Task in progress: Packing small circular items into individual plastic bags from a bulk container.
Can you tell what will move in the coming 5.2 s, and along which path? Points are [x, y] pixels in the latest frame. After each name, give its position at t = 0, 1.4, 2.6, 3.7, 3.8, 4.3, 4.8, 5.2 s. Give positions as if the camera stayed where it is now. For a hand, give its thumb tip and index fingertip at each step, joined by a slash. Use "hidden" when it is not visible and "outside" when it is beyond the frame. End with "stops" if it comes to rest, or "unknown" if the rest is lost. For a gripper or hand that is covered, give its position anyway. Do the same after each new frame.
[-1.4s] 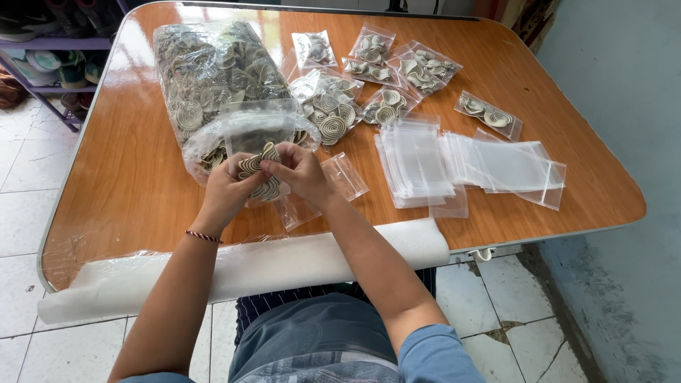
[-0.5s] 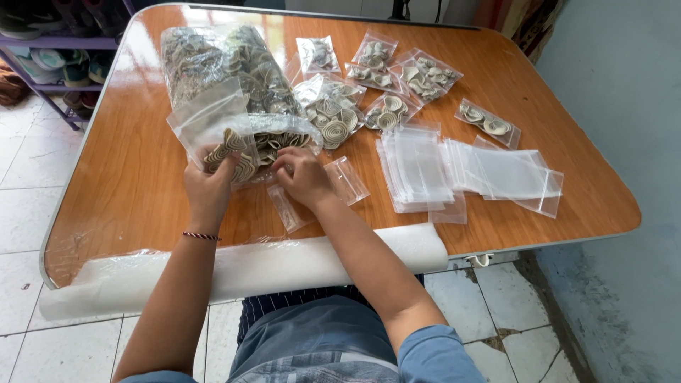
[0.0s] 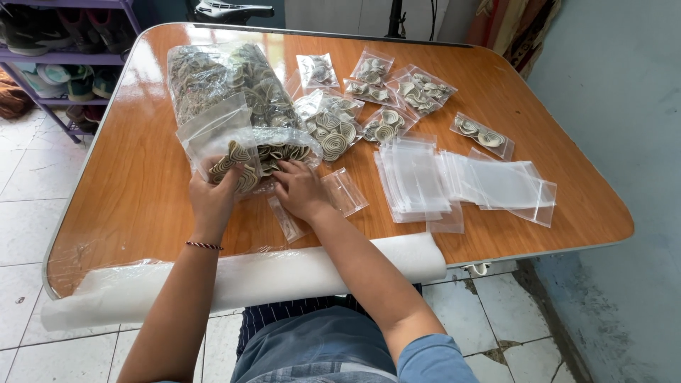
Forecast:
small clear zip bag with spiral crackers: [223, 146] [223, 145] [222, 145] [232, 148] [238, 154] [258, 160] [261, 168] [263, 169]
striped spiral cracker: hidden hidden hidden [279, 163] [281, 162] [310, 154] [302, 165] [305, 164]
left hand: [241, 162]/[230, 163] [243, 163]/[232, 159] [241, 164]/[232, 159] [244, 164]/[234, 151] [247, 166]/[239, 152] [256, 178]/[254, 162] [258, 180]/[257, 165] [261, 184]/[258, 166]
right hand: [277, 185]/[273, 175] [280, 175]/[273, 164] [281, 174]/[273, 163] [284, 162]/[287, 156] [288, 159]/[293, 155] [313, 152]/[312, 149] [304, 163]/[298, 160] [305, 163]/[303, 158]

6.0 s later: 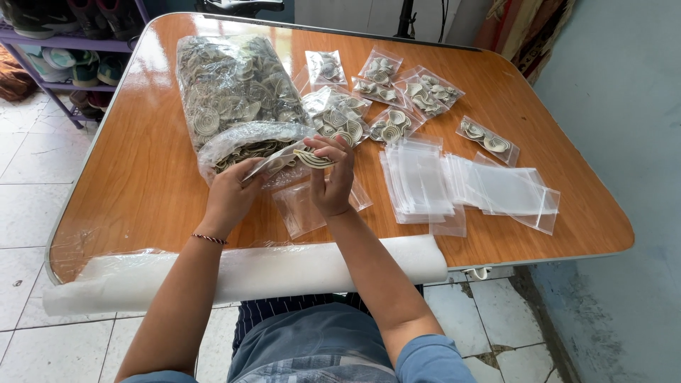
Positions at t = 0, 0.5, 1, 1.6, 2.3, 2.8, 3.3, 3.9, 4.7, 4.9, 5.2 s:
right hand: [315, 159]/[315, 156] [316, 160]/[319, 158] [314, 158]/[315, 154] [320, 155]/[321, 151] [311, 156]/[308, 145] [315, 158]/[312, 153] stops

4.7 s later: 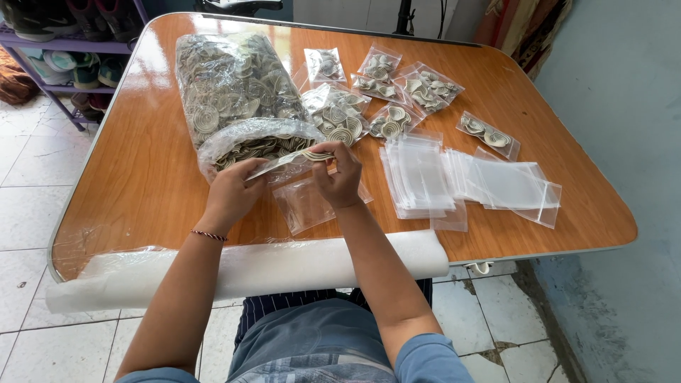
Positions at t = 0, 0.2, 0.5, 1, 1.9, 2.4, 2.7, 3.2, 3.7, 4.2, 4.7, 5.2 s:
small clear zip bag with spiral crackers: [279, 163] [278, 163] [280, 163] [280, 162] [279, 160] [278, 155] [254, 146] [269, 158] [270, 164] [271, 165] [274, 161] [271, 174]
striped spiral cracker: [316, 155] [315, 154] [316, 154] [317, 152] [313, 146] [299, 143] [260, 120] [275, 132] [271, 140] [275, 142] [270, 139] [261, 152]
left hand: [266, 178]/[268, 160] [266, 179]/[268, 160] [265, 179]/[267, 160] [266, 179]/[267, 161] [264, 177]/[264, 160] [267, 173]/[264, 159] [267, 164]/[261, 152] [278, 177]/[277, 159] [282, 181]/[283, 166] [282, 183]/[283, 166] [279, 177]/[280, 161] [241, 148]/[245, 139]
right hand: [318, 158]/[312, 154] [316, 158]/[312, 152] [312, 162]/[315, 151] [316, 151]/[313, 150] [311, 143]/[318, 141] [322, 144]/[312, 140] [316, 142]/[309, 135] [285, 157]/[284, 140] [295, 150]/[303, 125] [289, 152]/[286, 149] [276, 170]/[280, 156] [272, 178]/[275, 164]

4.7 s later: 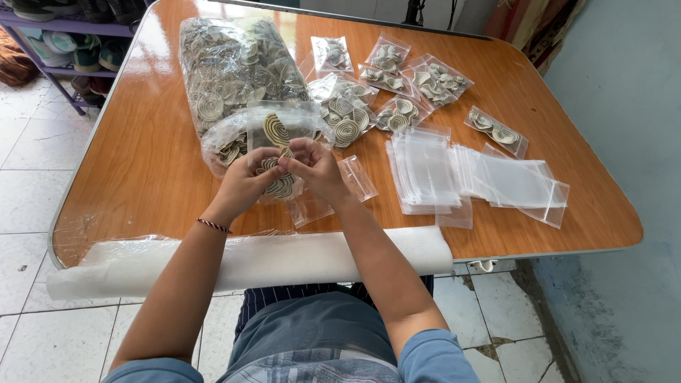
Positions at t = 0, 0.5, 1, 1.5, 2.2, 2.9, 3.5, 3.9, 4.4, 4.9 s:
small clear zip bag with spiral crackers: [279, 152] [276, 166] [274, 171] [274, 170] [278, 165] [277, 163] [279, 163] [278, 160] [281, 154] [277, 153]
striped spiral cracker: [276, 130] [266, 142] [262, 155] [265, 153] [266, 147] [271, 150] [277, 153] [277, 156] [280, 150] [278, 149]
left hand: [284, 169]/[285, 153] [246, 138]/[250, 129] [247, 141]/[248, 135] [269, 148]/[256, 132] [244, 137]/[251, 122] [242, 137]/[255, 125] [257, 143]/[253, 137] [259, 144]/[242, 125] [262, 144]/[271, 142] [288, 167]/[280, 144]
right hand: [281, 161]/[285, 147] [277, 170]/[280, 155] [275, 177]/[278, 163] [276, 176]/[278, 162] [280, 171]/[284, 158] [275, 167]/[279, 154] [288, 160]/[288, 151] [289, 159]/[290, 150] stops

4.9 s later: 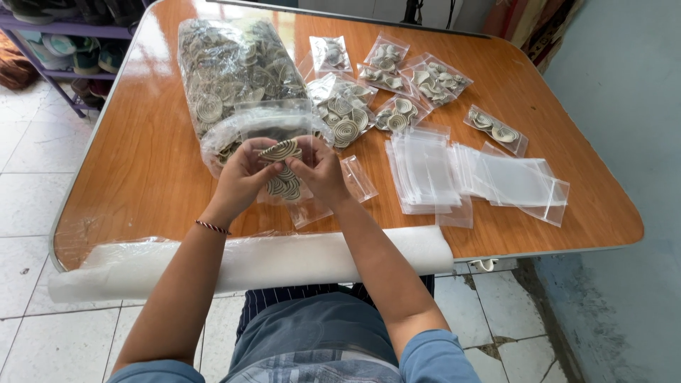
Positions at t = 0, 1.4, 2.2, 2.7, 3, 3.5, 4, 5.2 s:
small clear zip bag with spiral crackers: [277, 153] [262, 136] [265, 120] [247, 113] [210, 99] [209, 100] [227, 108] [274, 154]
striped spiral cracker: [278, 150] [259, 136] [264, 120] [247, 111] [215, 106] [213, 106] [231, 114] hidden
left hand: [288, 168]/[280, 145] [271, 153]/[266, 140] [282, 164]/[273, 152] [270, 150]/[258, 140] [240, 142]/[223, 130] [237, 142]/[223, 129] [249, 147]/[236, 133] [261, 169]/[265, 152]
right hand: [287, 160]/[290, 146] [269, 166]/[272, 150] [283, 152]/[280, 144] [309, 141]/[290, 139] [351, 128]/[328, 127] [297, 151]/[293, 152] [287, 159]/[290, 150] [299, 158]/[311, 153]

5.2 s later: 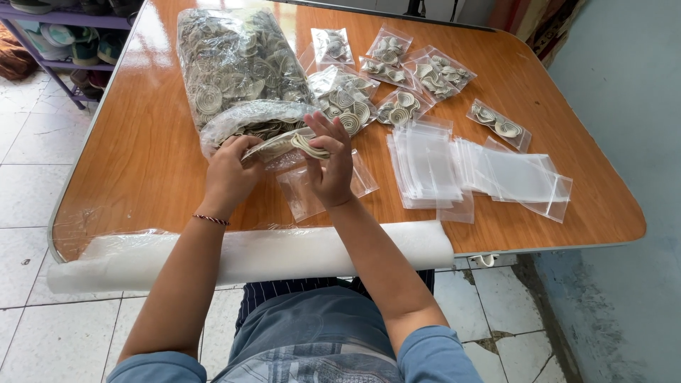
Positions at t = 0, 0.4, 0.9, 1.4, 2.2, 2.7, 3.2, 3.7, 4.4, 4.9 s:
small clear zip bag with spiral crackers: [272, 148] [273, 146] [276, 138] [278, 140] [280, 145] [279, 142] [281, 144] stops
striped spiral cracker: [311, 148] [310, 148] [302, 152] [308, 147] [300, 145] [300, 144] [306, 146] [310, 143] [316, 141] [315, 133]
left hand: [260, 162]/[263, 145] [275, 149]/[270, 140] [258, 139]/[257, 135] [256, 140]/[256, 136] [259, 148]/[260, 140] [260, 146]/[260, 139] [265, 149]/[262, 141] [267, 153]/[267, 144] stops
right hand: [298, 151]/[310, 147] [301, 153]/[310, 146] [293, 158]/[303, 151] [303, 153]/[310, 146] [303, 151]/[296, 144] [292, 147]/[309, 135] [295, 145]/[300, 143] [301, 141]/[306, 136] [304, 141]/[319, 137] [307, 138]/[320, 133]

